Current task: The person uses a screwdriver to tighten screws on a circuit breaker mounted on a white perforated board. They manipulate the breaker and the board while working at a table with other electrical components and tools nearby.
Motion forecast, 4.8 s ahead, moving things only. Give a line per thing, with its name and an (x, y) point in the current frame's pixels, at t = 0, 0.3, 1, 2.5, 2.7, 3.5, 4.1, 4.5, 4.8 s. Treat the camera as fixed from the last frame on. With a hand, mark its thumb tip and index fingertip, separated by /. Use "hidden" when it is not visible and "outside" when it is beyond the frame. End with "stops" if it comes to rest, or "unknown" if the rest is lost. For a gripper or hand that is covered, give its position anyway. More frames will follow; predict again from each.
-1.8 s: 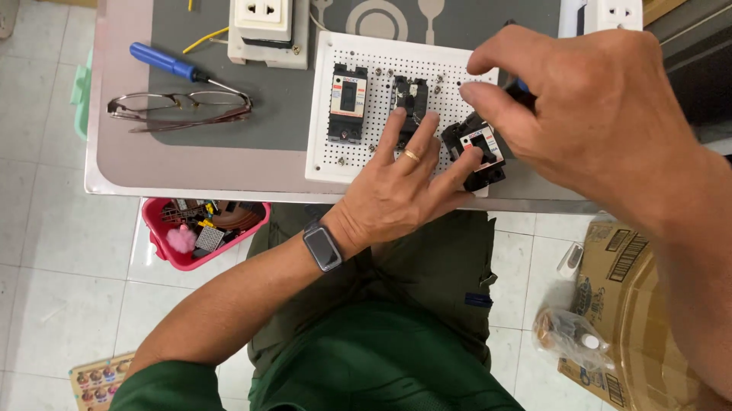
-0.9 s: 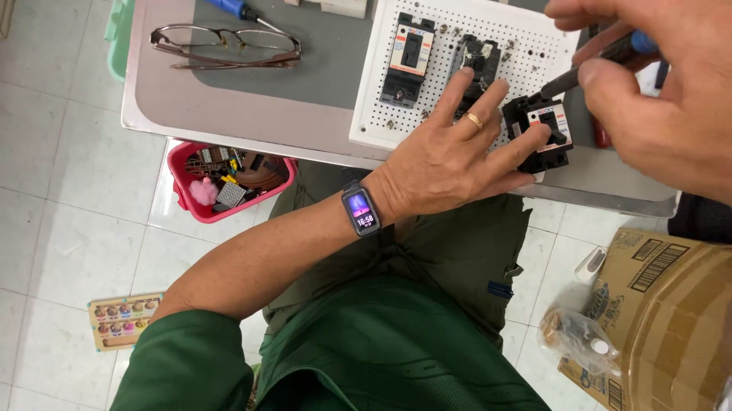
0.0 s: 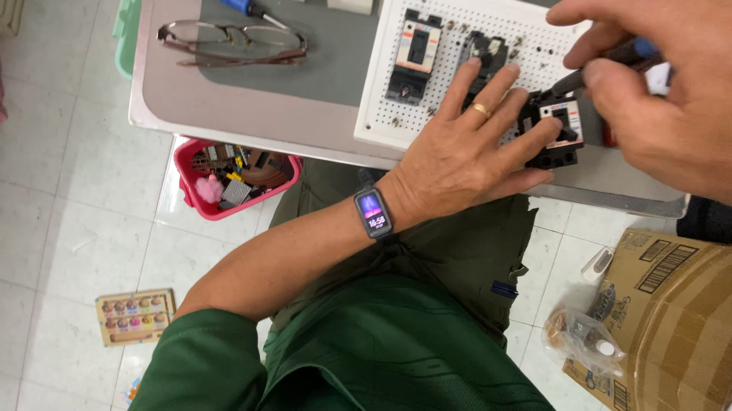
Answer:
black precision screwdriver with blue cap: (600, 66) (602, 61) (629, 46) (612, 45) (612, 46) (610, 51) (604, 56) (616, 46) (615, 53)
right hand: (599, 51)/(560, 17) (606, 56)/outside (599, 41)/outside (602, 46)/outside (615, 50)/outside (582, 47)/(608, 37) (588, 55)/(564, 4) (579, 38)/(584, 2) (582, 45)/(569, 3)

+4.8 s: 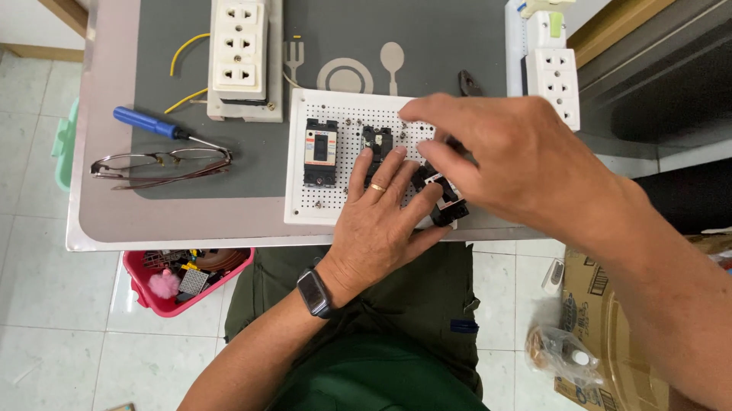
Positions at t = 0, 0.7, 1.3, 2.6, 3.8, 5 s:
right hand: (431, 142)/(412, 117) (447, 145)/(404, 122) (442, 129)/(453, 135) (433, 136)/(430, 116) (429, 145)/(412, 104) (431, 148)/(408, 104)

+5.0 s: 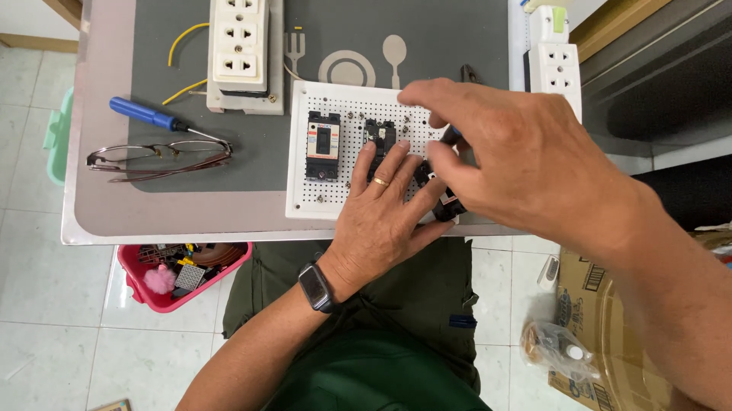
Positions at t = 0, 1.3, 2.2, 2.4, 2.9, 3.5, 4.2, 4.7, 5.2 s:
black precision screwdriver with blue cap: (451, 137) (459, 133) (456, 136) (457, 137) (462, 134) (469, 124) (469, 93) (467, 95) (467, 99)
small metal screw: hidden hidden hidden hidden hidden (425, 153) (426, 118) stops
right hand: (438, 141)/(415, 96) (440, 133)/(431, 101) (439, 140)/(431, 98) (464, 141)/(427, 101) (444, 138)/(433, 95) (465, 119)/(450, 62) (469, 83)/(462, 44) (467, 86)/(461, 47) (469, 89)/(459, 51)

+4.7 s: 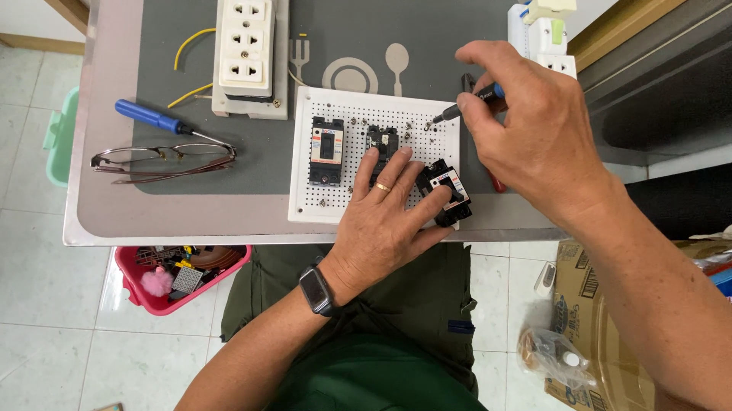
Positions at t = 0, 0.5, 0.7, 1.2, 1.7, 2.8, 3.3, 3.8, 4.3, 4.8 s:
black precision screwdriver with blue cap: (469, 104) (469, 108) (469, 108) (462, 102) (461, 100) (468, 104) (467, 106) (471, 102) (480, 99) (506, 91)
left hand: (453, 223)/(442, 192) (452, 223)/(441, 194) (455, 223)/(442, 193) (453, 221)/(441, 193) (453, 222)/(440, 194) (454, 223)/(441, 193) (454, 222)/(441, 193) (455, 221)/(440, 193) (455, 223)/(442, 193) (426, 144)/(423, 104)
right hand: (469, 95)/(463, 58) (470, 98)/(462, 62) (472, 99)/(461, 62) (454, 85)/(457, 65) (464, 84)/(452, 56) (484, 98)/(456, 58) (479, 100)/(455, 63) (476, 92)/(461, 59) (483, 82)/(481, 53) (517, 69)/(518, 35)

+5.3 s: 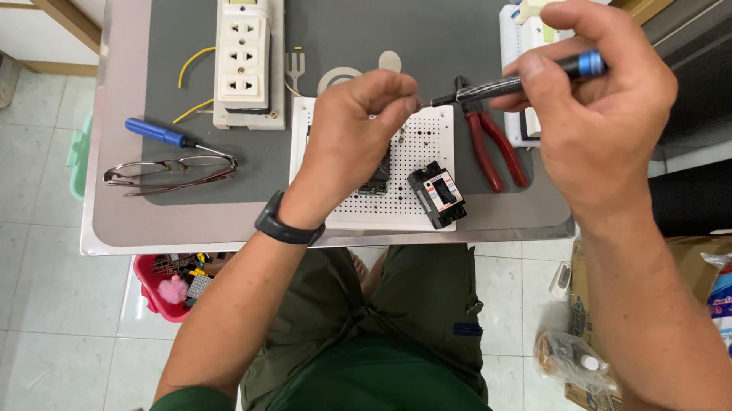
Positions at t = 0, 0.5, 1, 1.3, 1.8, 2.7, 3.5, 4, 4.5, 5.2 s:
black precision screwdriver with blue cap: (512, 83) (518, 84) (508, 88) (515, 85) (520, 83) (450, 104) (441, 101) (441, 94) (441, 92) (486, 158)
small metal screw: (417, 105) (399, 73) (406, 74) (412, 75) (418, 82) (415, 128) (415, 129) (415, 130) (417, 131) hidden
left hand: (412, 101)/(417, 94) (390, 70)/(398, 65) (395, 71)/(401, 63) (402, 70)/(406, 65) (334, 84)/(332, 52) (328, 155)/(331, 145) (330, 156)/(332, 145) (378, 199)/(370, 180) (451, 223)/(425, 168) (439, 227)/(425, 181)
right hand: (532, 53)/(541, 22) (550, 64)/(570, 33) (528, 75)/(554, 49) (528, 73)/(558, 45) (525, 64)/(548, 40) (460, 96)/(434, 69) (446, 88)/(431, 62) (446, 89)/(425, 48) (445, 89)/(418, 42) (494, 121)/(485, 114)

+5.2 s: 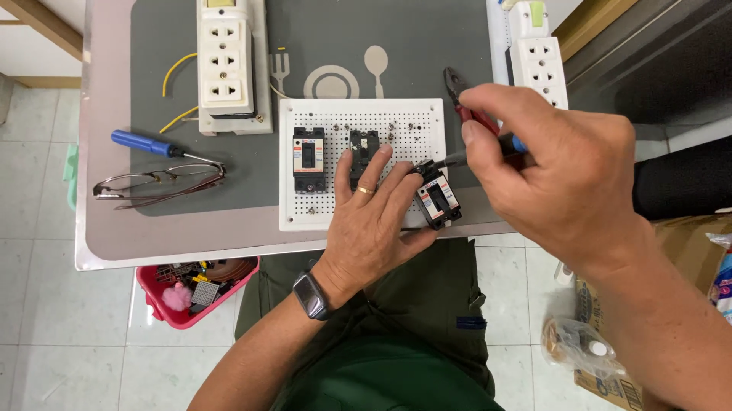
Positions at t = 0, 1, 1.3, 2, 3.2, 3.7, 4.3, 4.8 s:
black precision screwdriver with blue cap: (475, 153) (449, 133) (451, 131) (444, 129) (445, 128) (439, 131) (437, 129) (446, 117)
right hand: (481, 114)/(471, 108) (450, 126)/(419, 85) (457, 124)/(419, 85) (447, 122)/(406, 91) (439, 112)/(413, 98) (433, 117)/(412, 103) (420, 121)/(400, 88) (445, 110)/(419, 85)

